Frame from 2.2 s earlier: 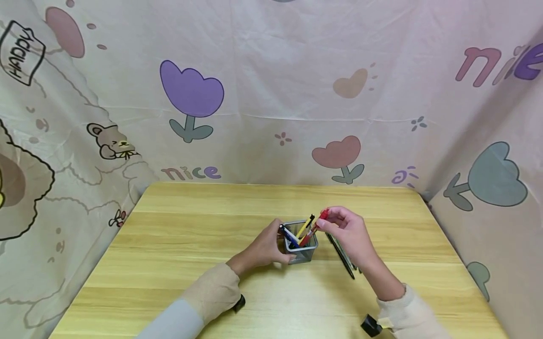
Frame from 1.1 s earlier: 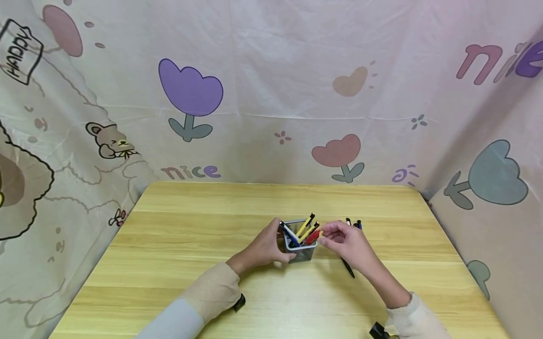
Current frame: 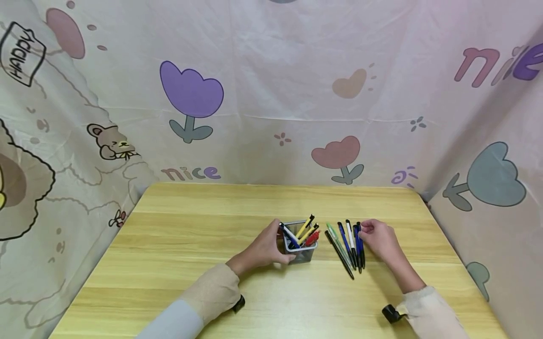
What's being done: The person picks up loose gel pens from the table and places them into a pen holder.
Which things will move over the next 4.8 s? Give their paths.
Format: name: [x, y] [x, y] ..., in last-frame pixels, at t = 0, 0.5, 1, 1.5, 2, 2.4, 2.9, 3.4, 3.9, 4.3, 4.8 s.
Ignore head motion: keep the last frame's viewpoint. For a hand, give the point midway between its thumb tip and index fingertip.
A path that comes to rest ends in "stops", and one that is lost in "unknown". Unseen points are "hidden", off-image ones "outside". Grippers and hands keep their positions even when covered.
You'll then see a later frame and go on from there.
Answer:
blue gel pen: [361, 245] [363, 247] [366, 248] [364, 240] [353, 227] [341, 218] [322, 220] [307, 231] [300, 237] [295, 240] [294, 240]
right hand: [357, 231] [360, 238] [360, 239] [358, 229] [349, 217] [340, 211] [321, 215] [303, 227] [295, 238] [291, 242] [290, 243]

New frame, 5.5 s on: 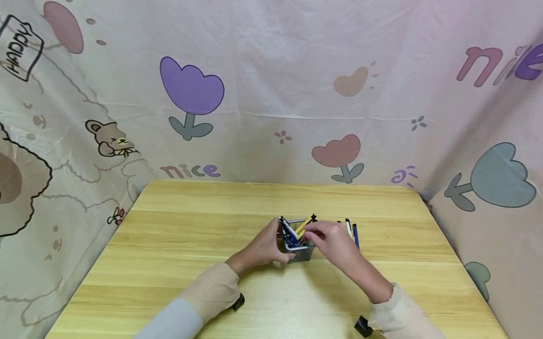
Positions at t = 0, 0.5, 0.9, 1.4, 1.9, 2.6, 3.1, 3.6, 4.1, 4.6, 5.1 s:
blue gel pen: [356, 239] [356, 239] [356, 239] [357, 247] [363, 250] [367, 242] [356, 230] [336, 219] [318, 220] [309, 229] [310, 236]
right hand: [300, 235] [337, 223] [352, 228] [355, 236] [359, 242] [359, 232] [349, 221] [335, 211] [318, 213] [306, 229] [309, 242]

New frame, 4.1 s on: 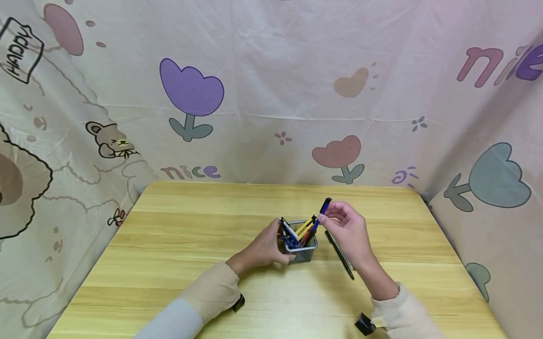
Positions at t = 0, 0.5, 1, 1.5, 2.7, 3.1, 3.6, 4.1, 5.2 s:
blue gel pen: [317, 221] [309, 231] [310, 238] [312, 243] stops
white and black gel pen: [352, 243] [352, 243] [352, 243] [352, 243] [352, 243] [354, 244] [358, 246] [358, 244] [344, 218]
right hand: [318, 215] [307, 230] [309, 243] [314, 242] [348, 228] [347, 232] [350, 238] [352, 233] [343, 209]

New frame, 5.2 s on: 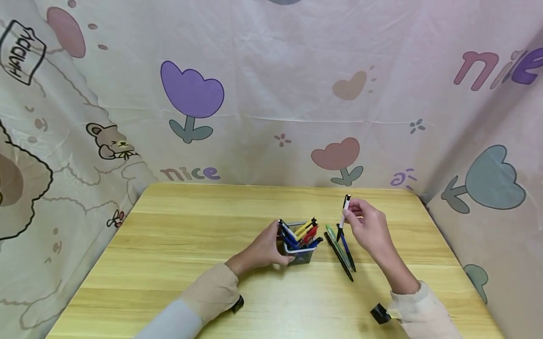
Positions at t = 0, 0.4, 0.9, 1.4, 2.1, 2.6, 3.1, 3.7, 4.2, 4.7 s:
white and black gel pen: [343, 218] [336, 213] [320, 215] [307, 229] [296, 242] [292, 244] stops
right hand: [342, 210] [336, 206] [320, 211] [304, 228] [289, 243] [287, 250] [297, 241] [329, 223] [336, 224] [338, 232]

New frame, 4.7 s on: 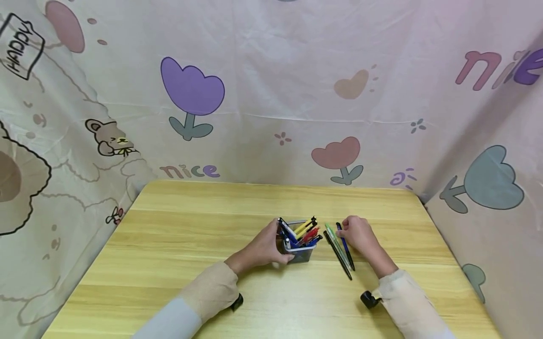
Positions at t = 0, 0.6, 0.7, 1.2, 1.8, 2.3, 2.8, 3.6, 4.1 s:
blue gel pen: [345, 246] [352, 249] [352, 249] [349, 231] [342, 219] [322, 221] [304, 230] [294, 238] [293, 241]
right hand: [337, 231] [341, 233] [342, 233] [344, 215] [341, 203] [324, 209] [303, 222] [288, 242] [288, 245]

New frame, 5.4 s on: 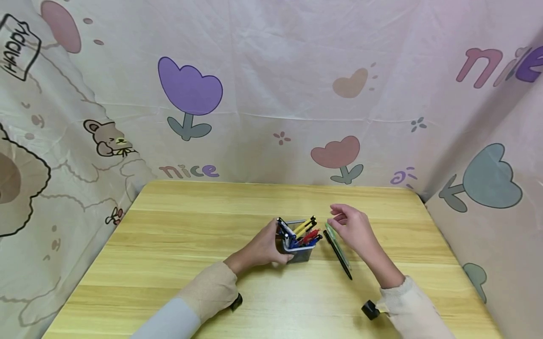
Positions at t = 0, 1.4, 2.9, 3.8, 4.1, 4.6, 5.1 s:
green gel pen: [339, 246] [343, 247] [333, 210] [311, 222] [310, 227] [309, 232] [307, 232]
right hand: [326, 216] [330, 232] [336, 194] [312, 212] [309, 216] [306, 227] [307, 223]

